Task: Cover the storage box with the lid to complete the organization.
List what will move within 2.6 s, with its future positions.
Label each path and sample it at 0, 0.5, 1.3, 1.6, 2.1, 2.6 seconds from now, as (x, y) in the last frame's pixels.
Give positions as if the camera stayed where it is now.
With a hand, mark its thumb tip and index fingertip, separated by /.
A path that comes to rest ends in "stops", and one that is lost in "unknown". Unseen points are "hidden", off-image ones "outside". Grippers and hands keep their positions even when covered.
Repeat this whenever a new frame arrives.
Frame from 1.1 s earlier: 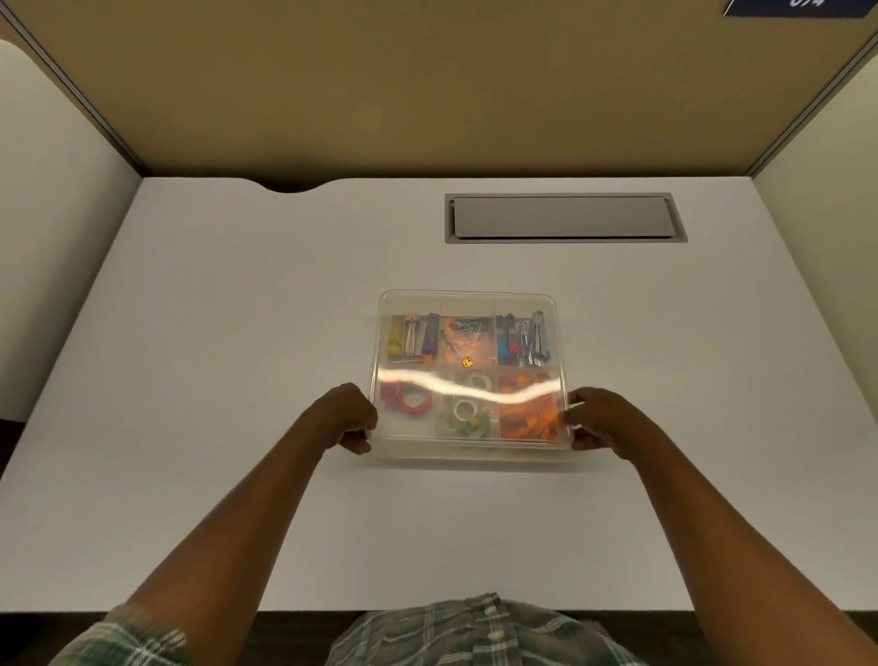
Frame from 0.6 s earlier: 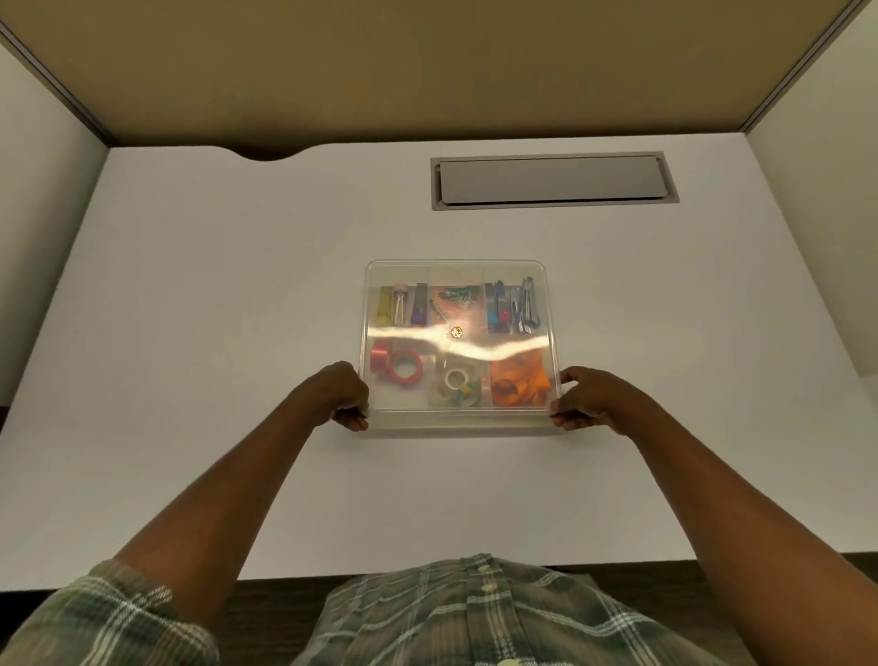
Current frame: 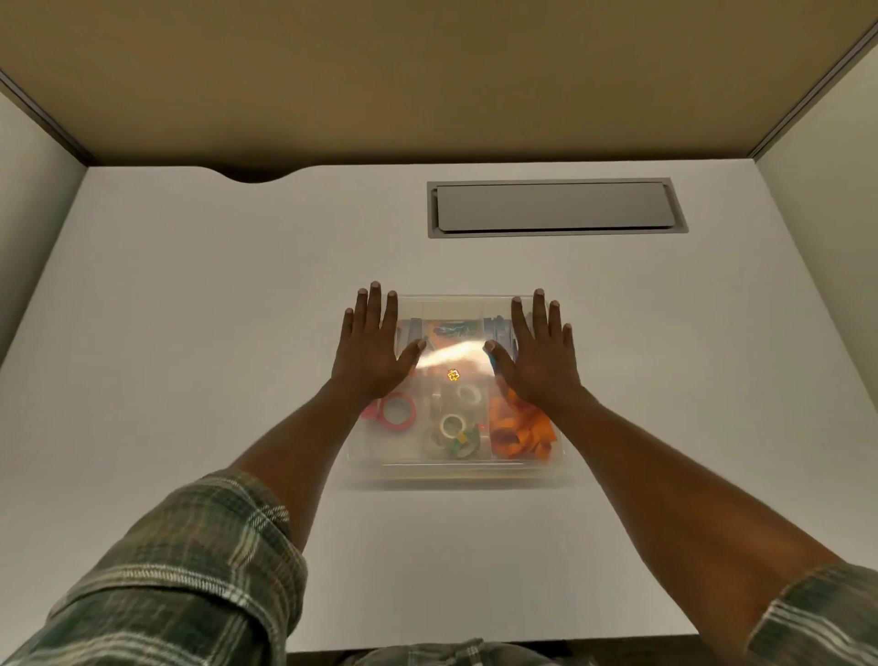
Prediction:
clear plastic lid: (454, 378) (454, 375) (424, 373) (324, 358) (201, 349) (180, 346)
clear compartment storage box with stationery: (454, 394) (454, 394) (428, 387) (335, 373) (223, 363) (201, 360)
left hand: (419, 343)/(389, 297) (420, 342)/(390, 295) (389, 389)/(347, 349) (317, 386)/(264, 349) (192, 376)/(140, 338) (177, 374)/(125, 336)
right hand: (492, 346)/(519, 304) (499, 340)/(525, 301) (494, 372)/(524, 338) (403, 354)/(430, 318) (276, 353)/(309, 307) (249, 349)/(285, 300)

